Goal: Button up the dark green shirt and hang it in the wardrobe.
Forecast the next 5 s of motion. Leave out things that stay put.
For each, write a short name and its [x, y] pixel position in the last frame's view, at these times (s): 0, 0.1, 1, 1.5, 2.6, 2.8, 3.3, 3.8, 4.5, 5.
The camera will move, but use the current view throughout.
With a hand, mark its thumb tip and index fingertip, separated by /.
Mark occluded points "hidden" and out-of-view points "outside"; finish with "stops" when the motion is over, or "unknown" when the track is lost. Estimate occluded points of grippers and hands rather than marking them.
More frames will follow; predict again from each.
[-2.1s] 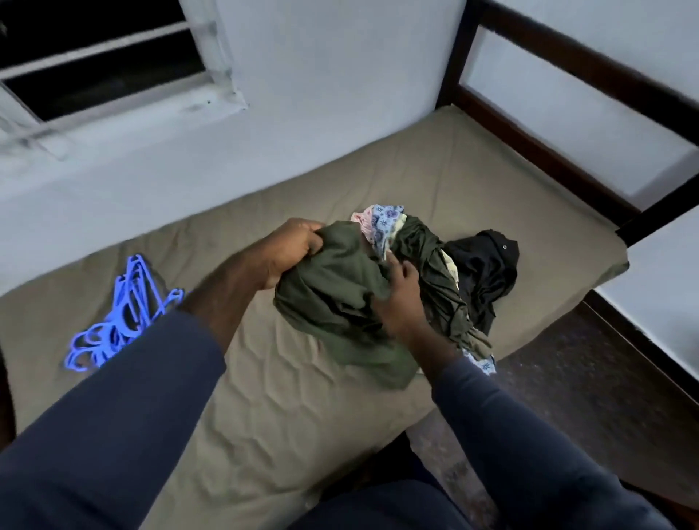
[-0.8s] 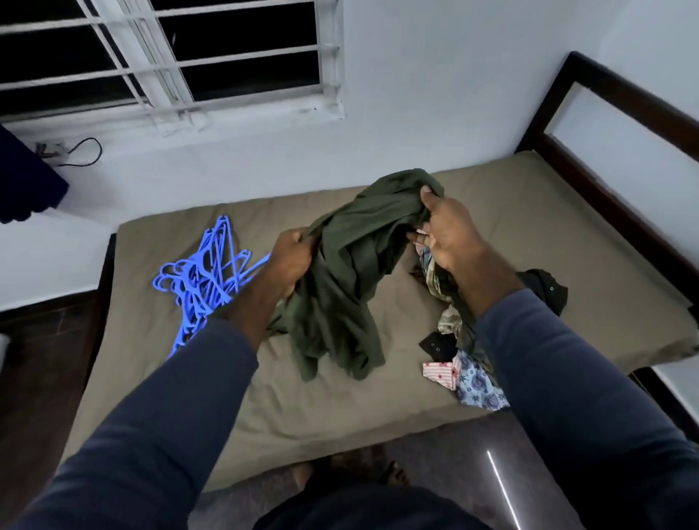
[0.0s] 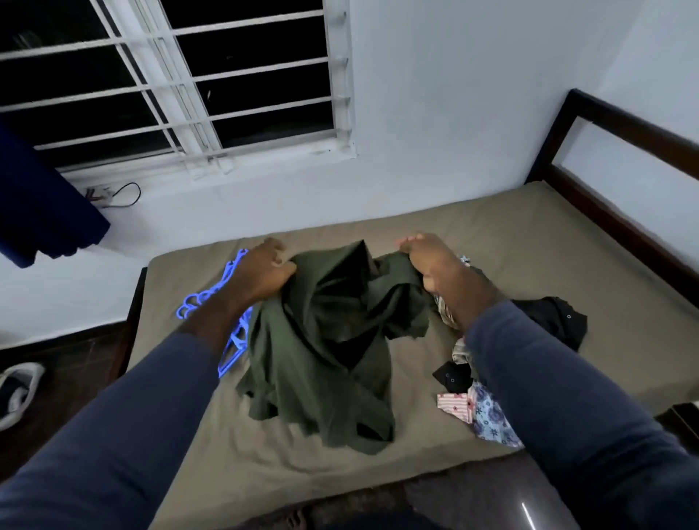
dark green button-up shirt: [328, 339] [327, 347] [245, 307] [240, 279] outside outside [233, 470] [308, 343] [334, 365] [329, 357]
left hand: [290, 266]/[284, 256] [322, 277]/[308, 230] [235, 156]/[259, 149] [178, 142]/[201, 134] [84, 336]/[119, 318] [33, 323]/[49, 285] [158, 270]/[159, 265] [305, 288]/[286, 283] [304, 411]/[311, 400] [283, 349]/[284, 348]
right hand: [400, 251]/[396, 248] [379, 224]/[370, 221] [327, 260]/[327, 255] [384, 156]/[387, 157] [495, 321]/[459, 312] [478, 312]/[448, 295] [407, 276]/[418, 271] [344, 277]/[361, 269] [352, 409]/[350, 410] [297, 353]/[300, 355]

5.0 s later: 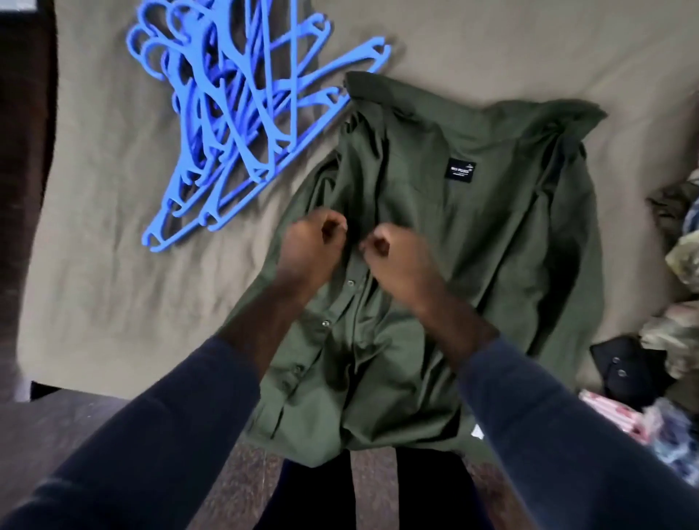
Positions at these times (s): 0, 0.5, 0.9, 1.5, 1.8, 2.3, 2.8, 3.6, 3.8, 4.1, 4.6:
dark green button-up shirt: [426, 273] [413, 265] [409, 263] [424, 283] [420, 287] [423, 287] [423, 280] [430, 280] [421, 284] stops
blue plastic hanger: [257, 49] [257, 49] [251, 16] [580, 128] [571, 116] [498, 127] [425, 154] [421, 168] [427, 160] [419, 163] [417, 153]
left hand: [341, 227]/[342, 223] [305, 147]/[291, 115] [283, 129]/[284, 125] [421, 183]/[412, 170] [383, 205]/[350, 191] [339, 200]/[327, 225] [376, 229]/[345, 251] [411, 173]/[401, 154] [475, 194]/[464, 175] [459, 210]/[456, 203] [456, 200]/[462, 188]
right hand: [365, 246]/[369, 248] [308, 231]/[322, 199] [309, 203]/[328, 178] [504, 197]/[505, 202] [502, 191]/[499, 194] [441, 198]/[442, 201] [367, 211]/[357, 209] [427, 204]/[421, 215] [523, 203]/[517, 215] [577, 186]/[581, 186] [464, 268]/[465, 254]

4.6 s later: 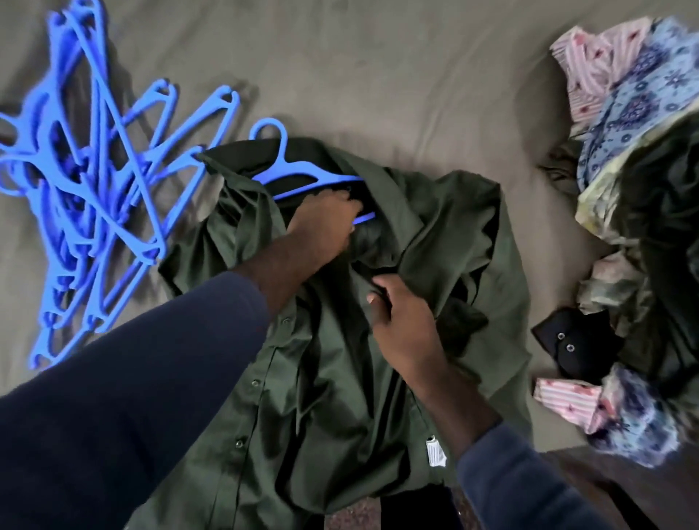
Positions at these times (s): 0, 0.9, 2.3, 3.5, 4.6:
blue plastic hanger: [295, 188] [321, 202] stops
left hand: [351, 223]/[355, 208] [314, 297]/[316, 287] [325, 286]/[325, 286] [333, 278]/[329, 284] [323, 325]/[329, 317]
right hand: [373, 293]/[373, 277] [349, 284]/[357, 285] [344, 288]/[346, 294] [336, 283]/[340, 293] [344, 342]/[358, 328]

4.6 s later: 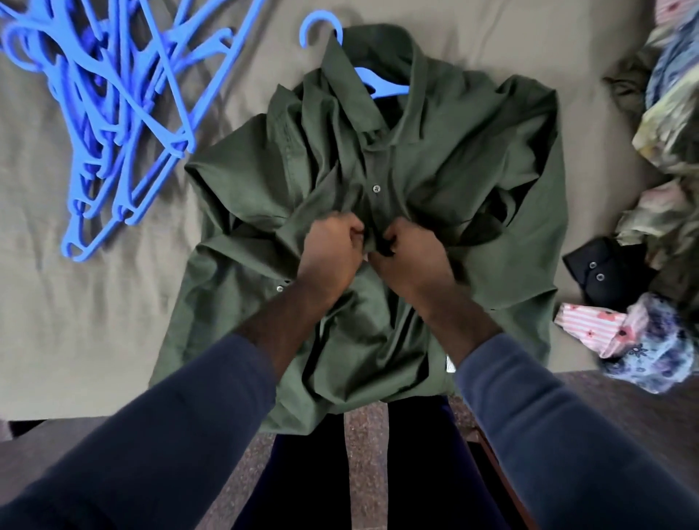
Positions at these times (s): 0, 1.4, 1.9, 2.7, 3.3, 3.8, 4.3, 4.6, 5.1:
left hand: [353, 234]/[359, 228] [351, 251]/[357, 244] [351, 234]/[357, 225] [369, 168]/[364, 155] [336, 240]/[333, 230] [314, 212]/[316, 202] [349, 245]/[345, 237] [364, 287]/[365, 276] [352, 290]/[360, 279]
right hand: [372, 253]/[386, 242] [364, 247]/[362, 256] [364, 235]/[361, 238] [393, 183]/[392, 187] [389, 233]/[399, 219] [401, 219]/[405, 212] [390, 237]/[390, 240] [375, 287]/[374, 282] [367, 286]/[361, 301]

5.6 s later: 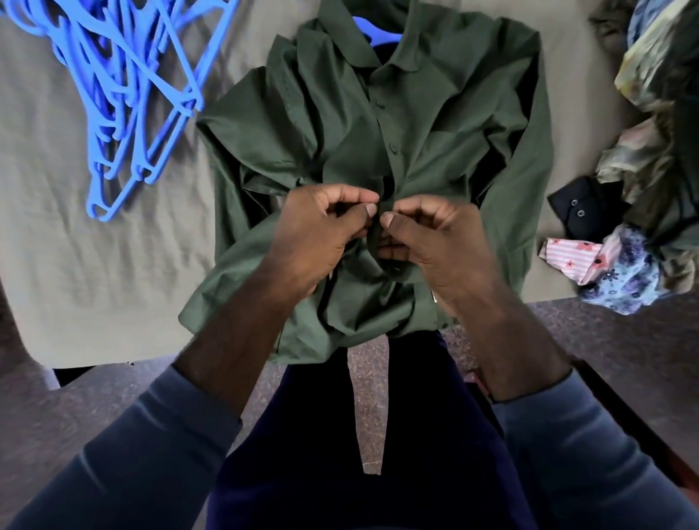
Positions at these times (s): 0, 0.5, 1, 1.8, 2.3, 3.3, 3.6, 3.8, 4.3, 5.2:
left hand: [369, 207]/[377, 196] [373, 189]/[378, 189] [363, 120]/[359, 115] [341, 174]/[333, 164] [340, 191]/[336, 188] [353, 234]/[352, 229] [355, 238]/[355, 231] [352, 239]/[355, 233] [360, 226]/[363, 228] [345, 143]/[346, 141]
right hand: [386, 217]/[382, 217] [379, 199]/[386, 207] [372, 171]/[385, 168] [387, 168]/[399, 156] [399, 177]/[400, 176] [369, 239]/[372, 243] [366, 239]/[365, 245] [364, 239]/[364, 246] [365, 230]/[369, 237] [369, 214]/[377, 210]

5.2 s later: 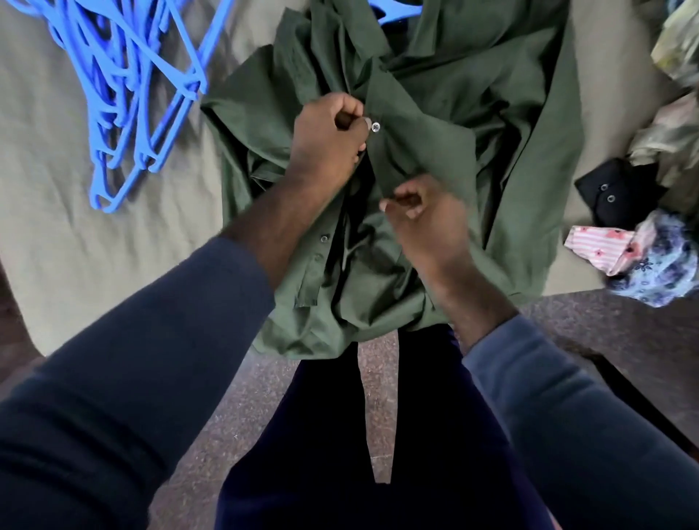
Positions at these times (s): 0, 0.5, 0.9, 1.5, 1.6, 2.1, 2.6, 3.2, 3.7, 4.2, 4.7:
dark green button-up shirt: [393, 158] [391, 160] [389, 159] [387, 162] [383, 163] [377, 185] [396, 193] [393, 194] [392, 193] [395, 192] [394, 183]
left hand: [361, 123]/[363, 120] [352, 218]/[349, 208] [330, 175]/[325, 168] [347, 201]/[347, 196] [354, 216]/[356, 211] [361, 260]/[366, 254] [374, 264]/[382, 257] [372, 266]/[380, 261] [370, 256]/[377, 247] [375, 242]/[378, 240] [375, 163]/[378, 161]
right hand: [386, 201]/[394, 196] [376, 198]/[393, 182] [388, 184]/[395, 176] [393, 199]/[391, 204] [385, 226]/[387, 227] [368, 259]/[384, 272] [385, 274]/[402, 284] [382, 276]/[390, 288] [381, 274]/[377, 275] [379, 251]/[388, 261] [363, 221]/[377, 218]

